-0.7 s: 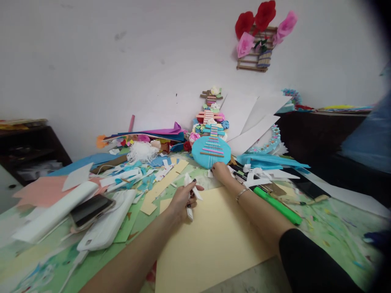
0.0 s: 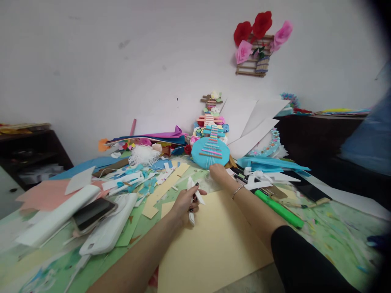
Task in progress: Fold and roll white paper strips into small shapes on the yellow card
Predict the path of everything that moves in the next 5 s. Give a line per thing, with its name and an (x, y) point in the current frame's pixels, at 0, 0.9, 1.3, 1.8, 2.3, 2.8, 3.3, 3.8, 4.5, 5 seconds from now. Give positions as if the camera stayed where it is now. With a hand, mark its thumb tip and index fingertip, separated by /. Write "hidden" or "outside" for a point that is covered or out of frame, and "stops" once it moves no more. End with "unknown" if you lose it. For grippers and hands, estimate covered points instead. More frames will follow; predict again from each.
white paper strip: hidden (208, 170) (208, 181) (209, 191) (207, 189) stops
left hand: (200, 184)/(204, 193) (203, 189)/(205, 191) (204, 187)/(201, 192) (208, 191)/(200, 195) (208, 194)/(197, 197) (208, 195)/(197, 199) (210, 195)/(201, 199) stops
right hand: (213, 172)/(211, 173) (219, 179)/(220, 182) (221, 195)/(217, 198) (220, 204)/(217, 206) (217, 207)/(215, 209) (217, 209)/(214, 211) (215, 203)/(215, 199) (214, 205)/(214, 200) (216, 202)/(214, 201) (216, 202)/(211, 200)

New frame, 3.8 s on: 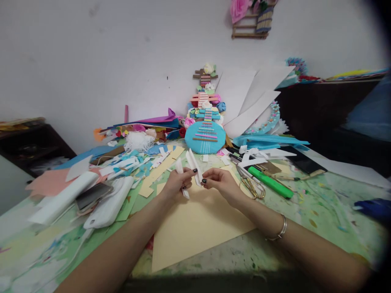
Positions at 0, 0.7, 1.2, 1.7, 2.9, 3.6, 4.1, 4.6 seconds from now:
bunch of folded white paper strips: (183, 180) (182, 180) (183, 181) (186, 182) (184, 181) (196, 180) (193, 177) (189, 173)
white paper strip: (195, 167) (197, 166) (197, 167) (197, 167) (196, 166) (208, 171) stops
left hand: (197, 171)/(191, 176) (197, 170)/(190, 175) (198, 171)/(191, 177) (201, 173)/(195, 179) (200, 172)/(196, 175) (204, 186)/(202, 184) (201, 181)/(201, 181) (201, 178)/(198, 176)
right hand: (202, 182)/(203, 178) (205, 179)/(204, 178) (205, 180)/(201, 177) (206, 179)/(202, 173) (206, 185)/(199, 176) (218, 166)/(215, 161) (219, 170)/(219, 164) (219, 170)/(218, 163)

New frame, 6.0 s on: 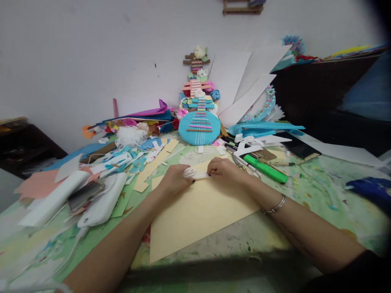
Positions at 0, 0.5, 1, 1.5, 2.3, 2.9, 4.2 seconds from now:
bunch of folded white paper strips: (188, 173) (188, 173) (188, 173) (189, 173) (180, 172) stops
white paper strip: (202, 175) (201, 175) (202, 175) (203, 176) (195, 179) (199, 179) (202, 179)
left hand: (189, 178)/(189, 180) (189, 177)/(189, 179) (190, 178)/(191, 179) (191, 178)/(191, 180) (181, 183)/(188, 180) (183, 186)/(187, 183) (186, 184)/(188, 182)
right hand: (214, 173)/(210, 177) (215, 174)/(211, 177) (216, 173)/(211, 175) (209, 178)/(200, 176) (209, 176)/(201, 177) (211, 180)/(199, 177) (220, 177)/(208, 175)

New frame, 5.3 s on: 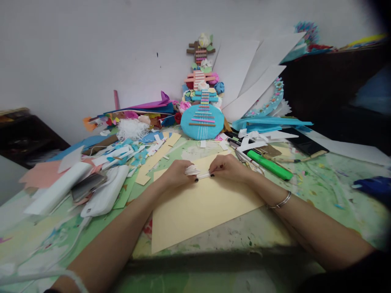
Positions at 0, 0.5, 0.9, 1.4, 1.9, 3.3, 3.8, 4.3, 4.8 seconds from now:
bunch of folded white paper strips: (191, 170) (191, 171) (192, 171) (192, 171) (176, 169) (198, 189) (196, 183) (197, 186) (185, 164)
white paper strip: (205, 175) (204, 175) (204, 175) (205, 175) (206, 154) hidden hidden hidden hidden
left hand: (195, 178)/(193, 177) (196, 179)/(196, 176) (198, 180)/(199, 170) (195, 180)/(194, 178) (184, 145)/(186, 159) (214, 179)/(208, 183) (211, 174)/(205, 178) (211, 175)/(206, 180) (187, 151)/(187, 157)
right hand: (214, 174)/(210, 174) (215, 175)/(210, 177) (214, 175)/(210, 177) (212, 175)/(208, 174) (218, 155)/(217, 155) (206, 171)/(201, 175) (205, 163)/(201, 159) (205, 163)/(199, 162) (195, 171)/(199, 166)

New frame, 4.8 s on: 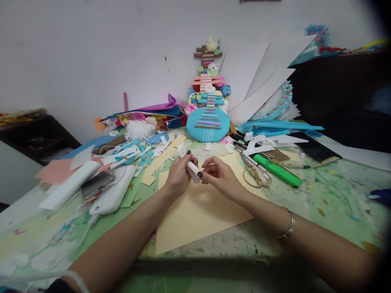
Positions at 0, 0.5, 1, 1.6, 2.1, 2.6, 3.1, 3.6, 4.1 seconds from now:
bunch of folded white paper strips: (191, 166) (189, 164) (190, 164) (189, 166) (188, 166) (188, 166) (192, 170) (195, 179) (204, 175)
left hand: (193, 153)/(193, 159) (187, 154)/(189, 159) (186, 154)/(190, 159) (186, 154)/(187, 158) (183, 154)/(184, 158) (182, 157)/(185, 158) (196, 159)/(196, 159) (209, 176)/(206, 176) (203, 181)/(205, 178)
right hand: (201, 174)/(205, 169) (203, 172)/(202, 168) (202, 171)/(202, 169) (206, 174)/(198, 171) (206, 175)/(200, 167) (200, 178)/(195, 175) unknown

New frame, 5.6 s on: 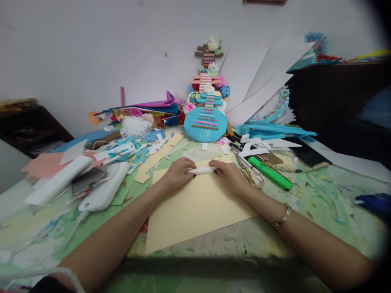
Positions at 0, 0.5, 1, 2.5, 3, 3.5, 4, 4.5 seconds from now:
bunch of folded white paper strips: (202, 170) (201, 171) (203, 169) (200, 174) (202, 173) (192, 160) (187, 153) (191, 156)
thin white thread: hidden hidden hidden hidden hidden hidden (217, 142) (207, 156)
left hand: (192, 174)/(197, 171) (192, 175)/(194, 171) (193, 175)/(194, 171) (193, 177)/(194, 176) (204, 174)/(206, 177) (195, 163)/(196, 164) (187, 154)/(191, 154) (193, 158)/(197, 157)
right hand: (218, 169)/(207, 166) (217, 170)/(206, 167) (220, 168)/(214, 167) (206, 174)/(201, 173) (207, 172)/(205, 175) (218, 149)/(215, 147) (219, 131)/(222, 134) (212, 143)/(211, 142)

